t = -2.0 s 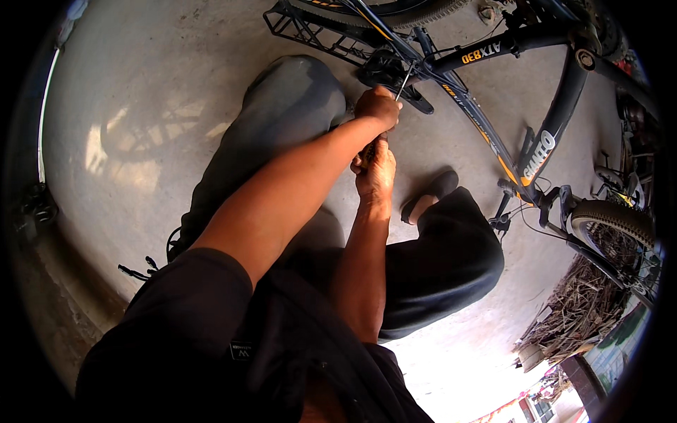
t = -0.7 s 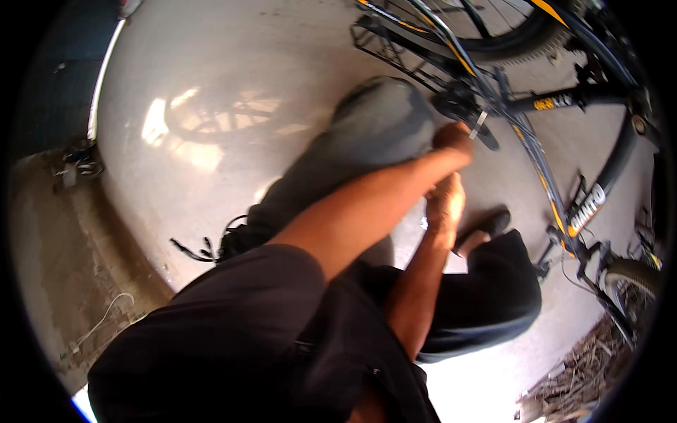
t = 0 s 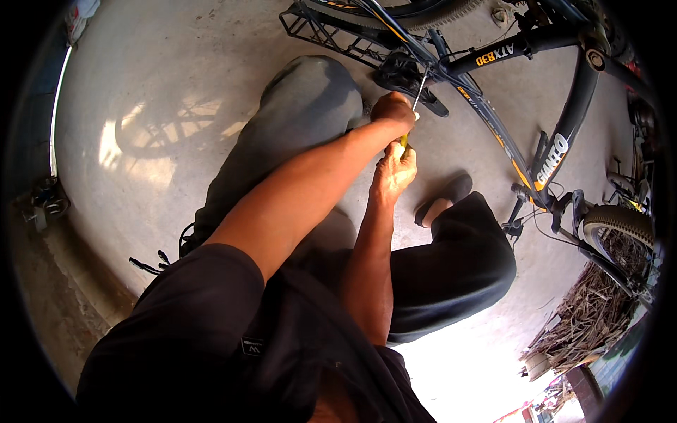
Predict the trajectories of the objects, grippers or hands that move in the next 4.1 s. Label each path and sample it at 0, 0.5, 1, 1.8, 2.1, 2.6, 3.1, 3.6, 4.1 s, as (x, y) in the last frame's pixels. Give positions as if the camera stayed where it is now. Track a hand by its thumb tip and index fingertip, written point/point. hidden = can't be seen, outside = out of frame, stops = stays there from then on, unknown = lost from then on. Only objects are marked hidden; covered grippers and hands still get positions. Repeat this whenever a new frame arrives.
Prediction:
right hand: (395, 139)/(394, 143) (398, 141)/(388, 142) (396, 138)/(391, 146) (418, 143)/(395, 137) (409, 138)/(392, 139) (397, 136)/(390, 145) (405, 137)/(389, 135) (395, 132)/(393, 140) (402, 134)/(385, 139)

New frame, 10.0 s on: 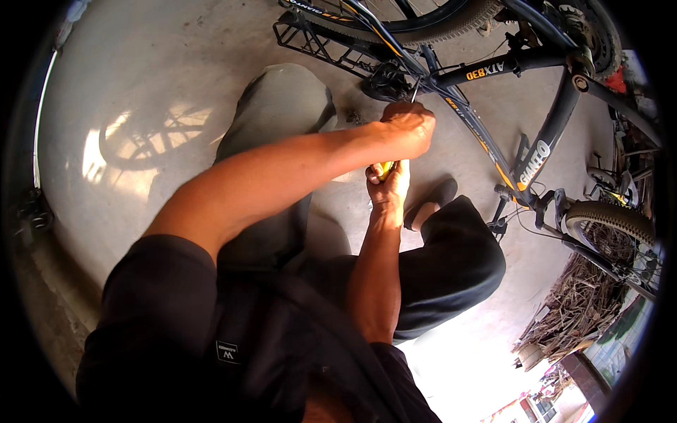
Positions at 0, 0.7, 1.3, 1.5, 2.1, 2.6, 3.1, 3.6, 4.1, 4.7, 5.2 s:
left hand: (415, 132)/(415, 127) (416, 84)/(422, 74) (413, 73)/(416, 72) (415, 72)/(413, 71) (406, 68)/(418, 64) stops
right hand: (404, 147)/(390, 145) (414, 163)/(396, 146) (412, 165)/(391, 152) (412, 165)/(392, 155) (406, 160)/(383, 154) (399, 158)/(377, 154) (393, 155)/(380, 160) (397, 155)/(377, 151) (393, 153)/(386, 158) (398, 153)/(381, 156) (388, 150)/(392, 156)

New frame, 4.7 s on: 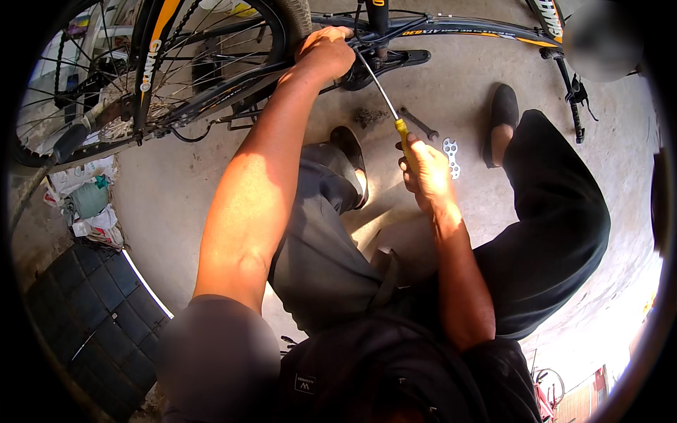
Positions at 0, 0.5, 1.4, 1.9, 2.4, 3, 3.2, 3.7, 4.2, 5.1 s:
right hand: (412, 136)/(402, 149) (400, 142)/(412, 139) (406, 136)/(406, 141) (399, 142)/(405, 134) (407, 139)/(412, 137) (403, 137)/(411, 133) (403, 136)/(407, 131) (402, 138)/(403, 138) (400, 139)/(407, 130) (398, 143)/(415, 134)

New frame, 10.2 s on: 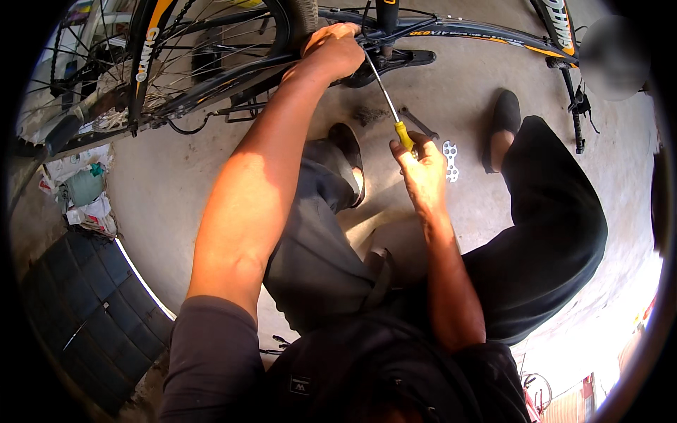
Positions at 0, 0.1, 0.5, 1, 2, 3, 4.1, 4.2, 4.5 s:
yellow-handled screwdriver: (399, 124) (397, 123) (398, 124) (408, 123) (407, 142) (358, 121) (354, 113) stops
left hand: (344, 48)/(355, 27) (346, 49)/(357, 29) (347, 50)/(356, 32) (357, 51)/(358, 40) (371, 175)/(364, 150) (362, 157)/(366, 153) (388, 154)/(388, 153) stops
right hand: (399, 141)/(405, 137) (396, 145)/(407, 137) (396, 144)/(401, 137) (405, 144)/(410, 140) (403, 171)/(409, 155) (367, 143)/(367, 130) (377, 126)/(372, 124) stops

